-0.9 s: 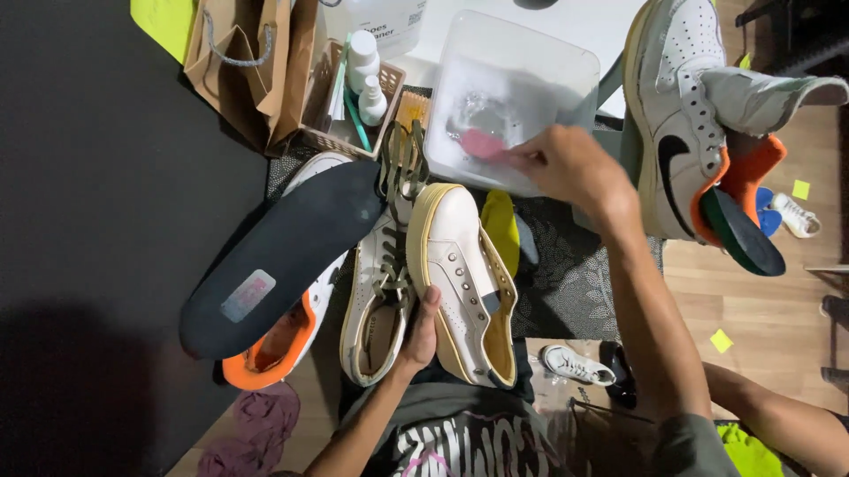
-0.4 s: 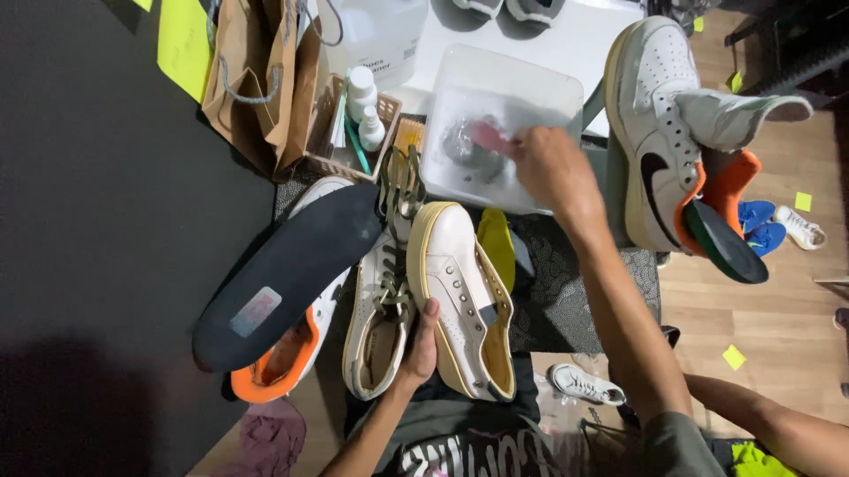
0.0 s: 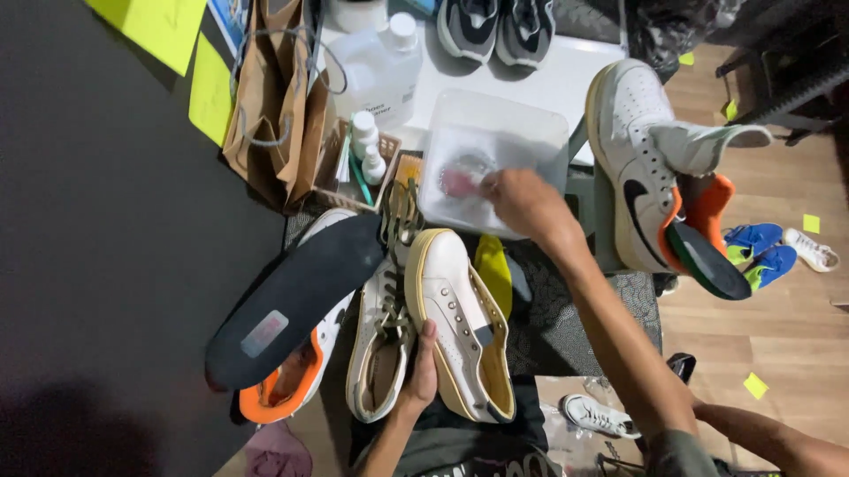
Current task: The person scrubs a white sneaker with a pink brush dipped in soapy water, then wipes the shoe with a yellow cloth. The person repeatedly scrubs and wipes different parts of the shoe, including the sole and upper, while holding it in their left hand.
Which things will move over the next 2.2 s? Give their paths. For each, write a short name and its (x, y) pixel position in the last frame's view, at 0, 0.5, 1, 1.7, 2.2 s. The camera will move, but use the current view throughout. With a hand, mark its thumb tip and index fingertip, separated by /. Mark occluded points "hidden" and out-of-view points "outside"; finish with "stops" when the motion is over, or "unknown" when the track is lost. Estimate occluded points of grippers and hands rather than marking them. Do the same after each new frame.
pink brush: (467, 184) (473, 207) (485, 186) (488, 200) (579, 136)
white laceless sneaker with tan sole: (459, 323) (453, 321) (442, 319) stops
left hand: (427, 325)/(433, 303) (418, 323)/(422, 300) (409, 321)/(413, 294) stops
right hand: (490, 187)/(490, 193) (494, 208)/(492, 208) (504, 188)/(509, 192) (509, 203)/(511, 198) (627, 156)/(628, 167)

